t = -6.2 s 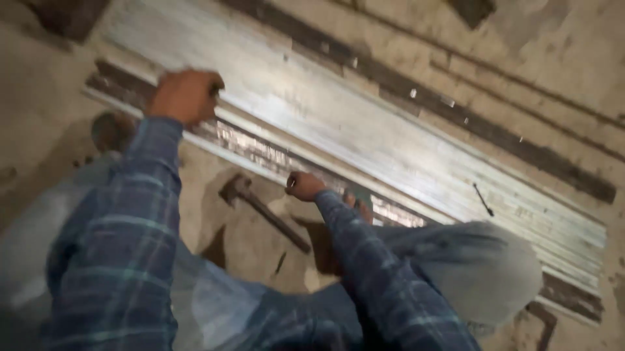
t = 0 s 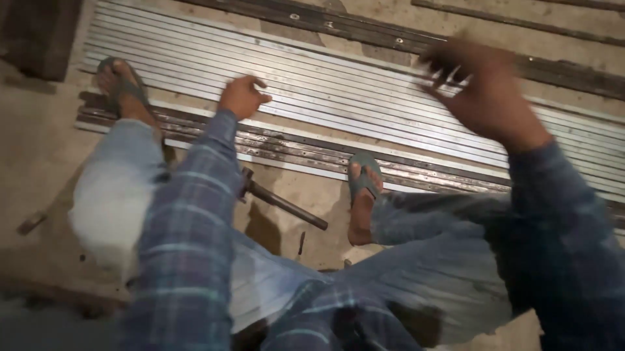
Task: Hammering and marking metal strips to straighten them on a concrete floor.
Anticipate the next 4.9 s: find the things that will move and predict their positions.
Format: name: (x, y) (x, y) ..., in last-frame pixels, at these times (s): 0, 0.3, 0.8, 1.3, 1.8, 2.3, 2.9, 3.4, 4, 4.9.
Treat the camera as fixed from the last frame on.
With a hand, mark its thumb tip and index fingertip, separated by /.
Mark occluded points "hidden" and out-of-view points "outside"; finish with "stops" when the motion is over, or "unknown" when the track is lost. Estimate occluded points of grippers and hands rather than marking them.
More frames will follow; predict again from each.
left hand: (270, 98)/(264, 90) (286, 153)/(282, 150) (282, 155)/(274, 140) (272, 150)/(266, 138) (262, 156)/(249, 145) (277, 164)/(280, 155) (275, 164)/(274, 163) (281, 165)/(283, 158) (282, 164)/(280, 158) (251, 166)/(243, 166)
right hand: (425, 96)/(431, 74) (386, 155)/(382, 133) (362, 153)/(356, 137) (349, 150)/(347, 137) (371, 83)/(369, 62) (398, 56)/(400, 32) (403, 58)/(408, 37) (403, 54)/(409, 40) (405, 52)/(415, 48) unknown

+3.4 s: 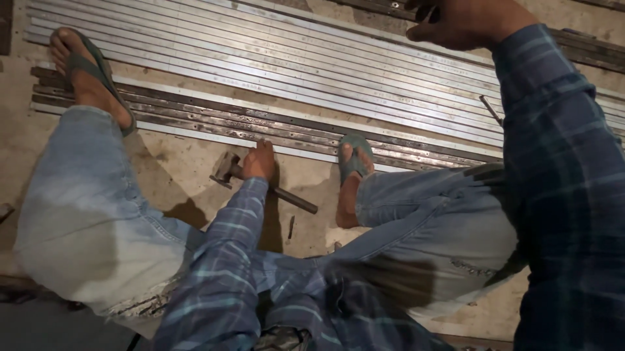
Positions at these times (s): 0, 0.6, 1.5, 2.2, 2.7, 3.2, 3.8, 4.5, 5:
hammer with dark handle: (272, 189) (272, 189) (266, 186) (272, 151) (355, 111) (449, 66) (397, 148) (386, 145) (384, 123)
left hand: (269, 155)/(270, 147) (270, 154)/(267, 147) (235, 158)/(226, 158) (232, 123)/(212, 121) unknown

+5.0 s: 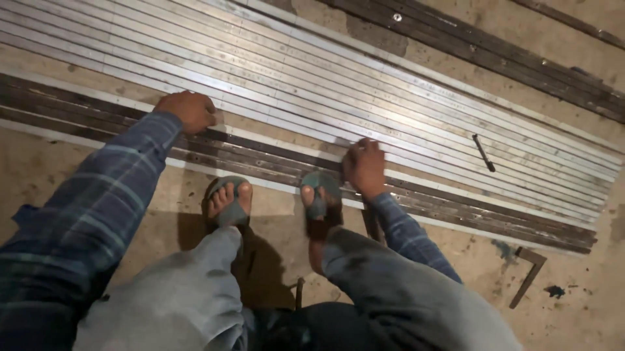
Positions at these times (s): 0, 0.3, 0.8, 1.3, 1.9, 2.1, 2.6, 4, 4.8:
small metal punch: (209, 96) (209, 92) (208, 83) (220, 120) (215, 122) (209, 128) (231, 82) (238, 92) (234, 87)
left hand: (212, 122)/(210, 111) (207, 134)/(205, 129) (215, 104)/(210, 99) (223, 123)/(221, 118) (219, 126)/(214, 119) (214, 129)/(210, 122) (231, 82)/(227, 72) (246, 104)/(242, 99) (247, 98)/(245, 92)
right hand: (349, 155)/(353, 150) (346, 89)/(351, 61) (343, 28)/outside (351, 30)/outside (348, 24)/outside (345, 19)/outside (347, 30)/(352, 4) (284, 163)/(281, 138) (292, 172)/(282, 153)

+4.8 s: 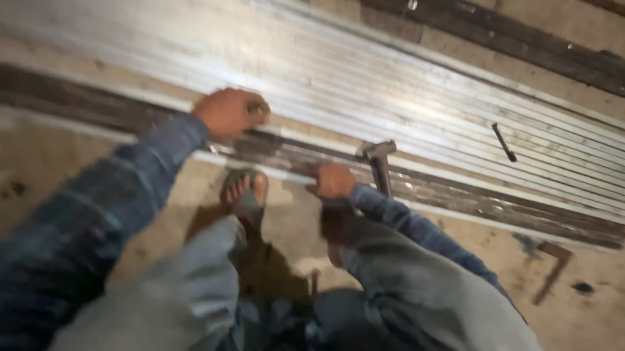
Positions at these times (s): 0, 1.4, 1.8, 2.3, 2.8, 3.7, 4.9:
small metal punch: (254, 109) (267, 111) (263, 111) (263, 112) (263, 110) (259, 109) (253, 103)
right hand: (309, 190)/(300, 169) (312, 202)/(307, 190) (310, 204)/(312, 186) (313, 199)/(312, 191) (315, 199)/(315, 183) (314, 199)/(314, 182) (355, 147)/(358, 140)

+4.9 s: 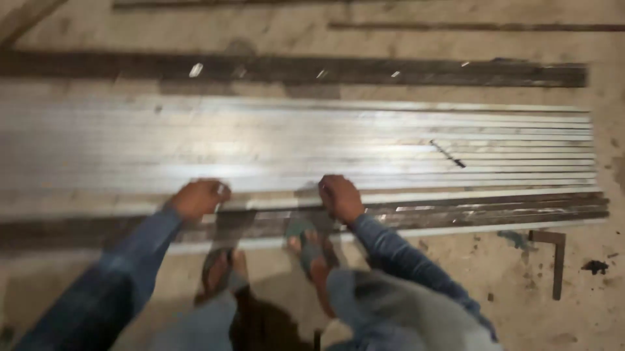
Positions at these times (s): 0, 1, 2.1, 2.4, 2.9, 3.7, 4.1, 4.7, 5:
small metal punch: (221, 189) hidden hidden hidden (229, 177) hidden hidden hidden hidden
left hand: (230, 196)/(226, 197) (251, 134)/(254, 111) (226, 186)/(246, 154) (225, 191)/(238, 163) (225, 193)/(226, 175) (220, 176)/(218, 156) (214, 138)/(204, 124) (267, 196)/(265, 183) (296, 187)/(293, 179)
right hand: (320, 195)/(321, 189) (334, 141)/(344, 113) (333, 156)/(346, 135) (340, 157)/(352, 136) (341, 163)/(352, 140) (330, 160)/(341, 139) (320, 166)/(332, 151) (323, 197)/(323, 180) (314, 199)/(317, 181)

